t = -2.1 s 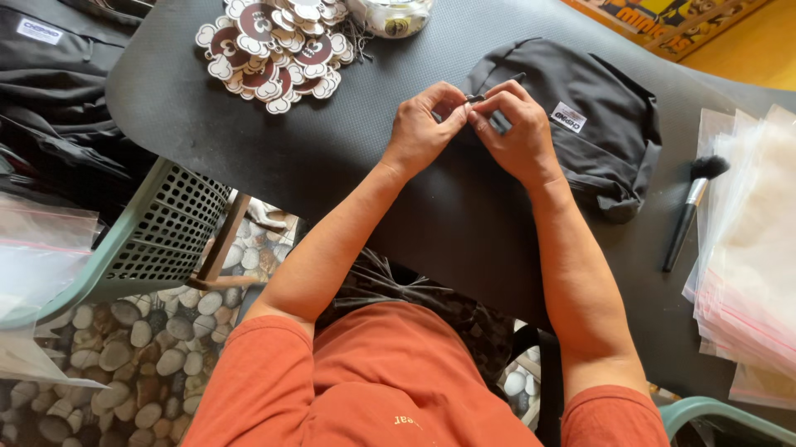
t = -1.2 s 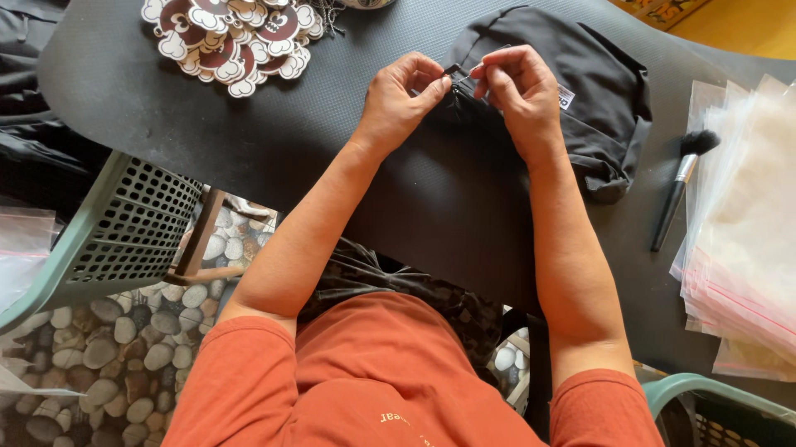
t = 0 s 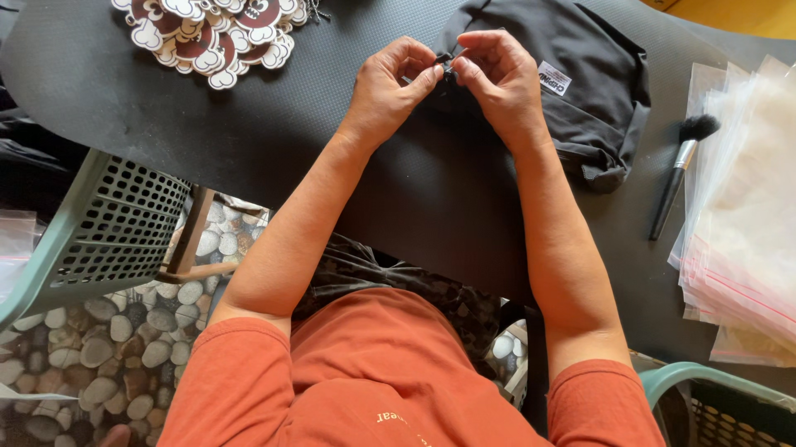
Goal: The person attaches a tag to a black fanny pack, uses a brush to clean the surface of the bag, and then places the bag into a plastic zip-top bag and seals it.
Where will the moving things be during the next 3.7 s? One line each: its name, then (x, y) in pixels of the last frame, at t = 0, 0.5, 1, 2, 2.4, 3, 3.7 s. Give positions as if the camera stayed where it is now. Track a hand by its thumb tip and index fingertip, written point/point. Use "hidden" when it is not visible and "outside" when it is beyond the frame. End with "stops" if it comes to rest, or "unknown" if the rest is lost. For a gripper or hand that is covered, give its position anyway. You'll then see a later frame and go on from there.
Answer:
black fanny pack: (560, 87) (560, 87) (560, 88) (560, 89) (556, 90) (551, 88) (542, 93)
thin tag string fastener: (451, 63) (451, 64) (451, 70) (447, 75) (443, 75) stops
right hand: (455, 62)/(461, 42) (458, 69)/(451, 51) (458, 68)/(450, 56) (447, 74)/(456, 68) (444, 94)/(446, 75) (441, 78)/(442, 76) (438, 82)/(442, 77)

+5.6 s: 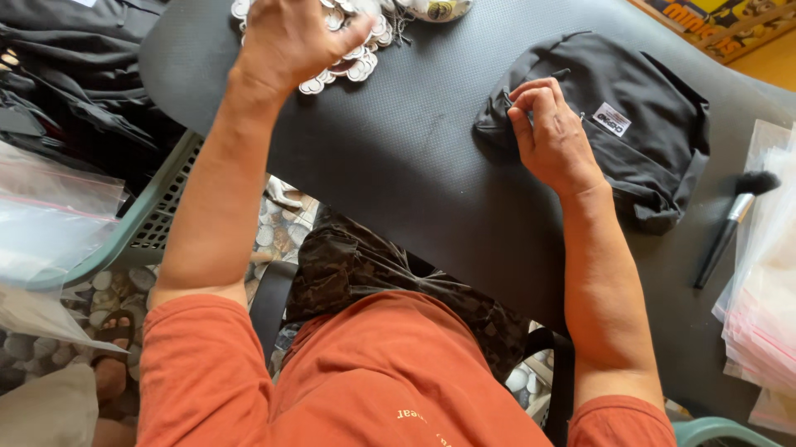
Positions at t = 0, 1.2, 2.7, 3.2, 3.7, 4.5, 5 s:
brown and white skull-shaped tag: hidden (494, 61) (502, 77) (498, 75) (502, 75) (510, 78) (513, 88)
thin tag string fastener: (509, 99) (513, 96) (510, 96) (507, 96) (513, 94) (515, 103) (551, 92)
right hand: (514, 111)/(522, 109) (520, 93)/(524, 89) (506, 99)/(549, 114) (509, 103)/(548, 114) (516, 96)/(549, 112) (520, 100)/(547, 112) (549, 96)/(553, 88)

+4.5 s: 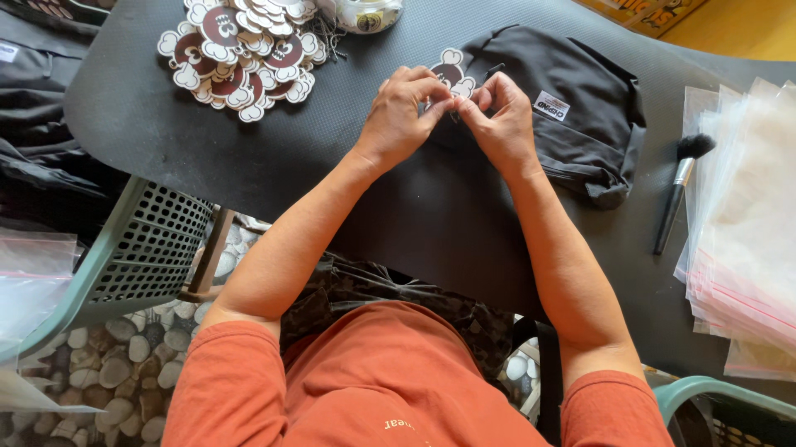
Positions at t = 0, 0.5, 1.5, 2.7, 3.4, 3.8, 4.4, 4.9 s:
brown and white skull-shaped tag: (446, 78) (451, 88) (444, 94) (433, 111) (438, 111) (448, 113) (437, 112) (474, 95)
thin tag string fastener: (455, 102) (488, 87) (461, 108) (444, 110) (467, 117) (467, 104) (465, 114) (486, 108)
left hand: (453, 103)/(449, 104) (445, 100)/(439, 99) (427, 75)/(425, 43) (421, 77)/(433, 67) (432, 82)/(443, 73) (472, 81)/(479, 71) (446, 150)/(419, 117) (437, 112)/(468, 103)
right hand: (460, 98)/(487, 107) (487, 91)/(489, 83) (483, 108)/(477, 102) (488, 134)/(466, 135) (491, 112)/(492, 109) (468, 111)/(474, 89) (471, 105)/(482, 110) (483, 112)/(490, 112)

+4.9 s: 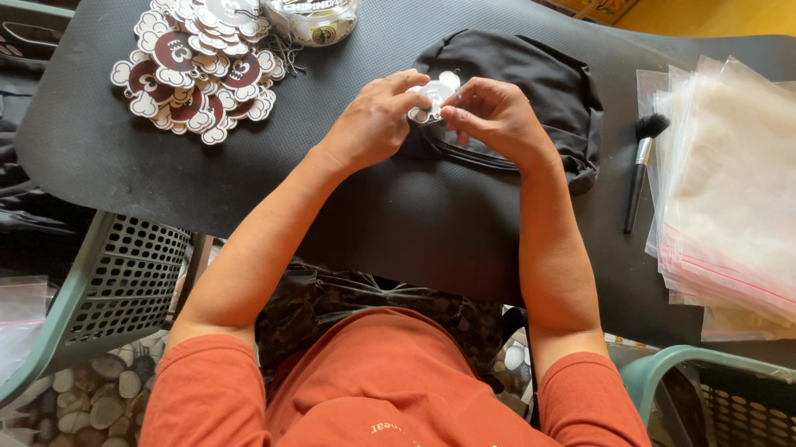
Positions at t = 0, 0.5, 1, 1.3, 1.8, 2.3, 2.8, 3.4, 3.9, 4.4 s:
thin tag string fastener: (444, 108) (438, 106) (438, 100) (440, 95) (441, 90) (440, 89) (443, 90) (438, 92) (440, 94) (445, 93)
left hand: (399, 116)/(429, 105) (442, 116)/(437, 117) (430, 107)/(429, 110) (436, 108)/(434, 101) (434, 92)/(429, 92) (437, 95)/(432, 96) stops
right hand: (441, 113)/(449, 112) (435, 109)/(439, 105) (445, 101)/(440, 96) (444, 96)/(440, 90) (460, 90)/(456, 55) (446, 85)/(446, 77) (457, 78)/(452, 59) (444, 94)/(438, 87) (453, 104)/(443, 100) (464, 106)/(456, 102)

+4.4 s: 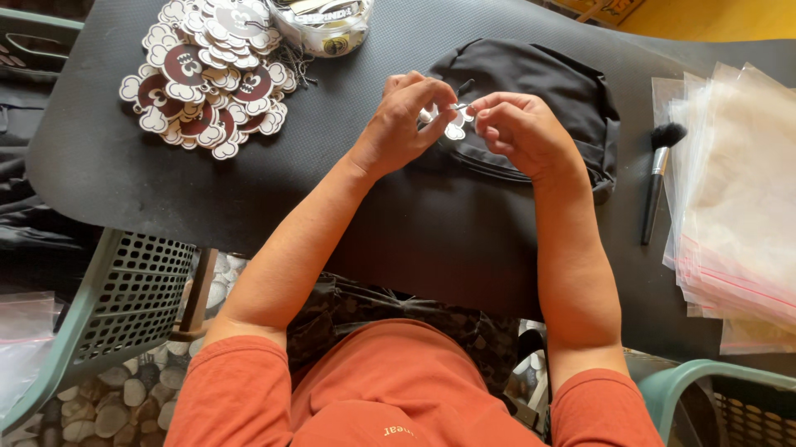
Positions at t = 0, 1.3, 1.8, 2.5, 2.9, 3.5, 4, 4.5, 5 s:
brown and white skull-shaped tag: (449, 119) (457, 112) (451, 112) (451, 108) (445, 101) (444, 109) stops
thin tag string fastener: (461, 107) (451, 99) (446, 100) (449, 101) (444, 93) stops
left hand: (455, 113)/(451, 111) (453, 108)/(448, 104) (448, 107)/(444, 109) (445, 105)/(441, 109) (439, 94)/(436, 95) (445, 101)/(441, 99) (448, 101)/(444, 100) (453, 104)/(450, 100) (450, 104)/(446, 94)
right hand: (481, 119)/(473, 115) (460, 110)/(446, 98) (456, 112)/(444, 105) (458, 107)/(459, 94) (448, 103)/(454, 105) (447, 101)/(447, 99) (448, 100)/(450, 100) (457, 94)/(454, 97) (455, 94)/(453, 98)

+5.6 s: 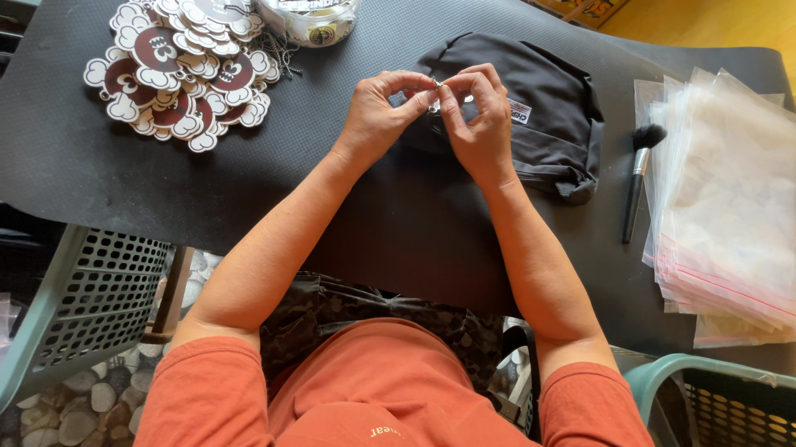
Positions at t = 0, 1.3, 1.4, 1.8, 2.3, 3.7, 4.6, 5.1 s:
brown and white skull-shaped tag: (440, 104) (449, 108) (450, 109) (449, 112) (443, 117) (438, 116) (437, 121) (435, 126)
left hand: (439, 95)/(436, 88) (435, 96)/(437, 89) (437, 100)/(440, 92) (437, 108)/(437, 104) (438, 110)/(437, 105) (448, 104)/(441, 104) (442, 107)/(437, 109) (446, 100)/(441, 104)
right hand: (444, 88)/(443, 93) (442, 93)/(445, 89) (443, 94)/(447, 93) (446, 101)/(449, 102) (448, 102)/(450, 100) stops

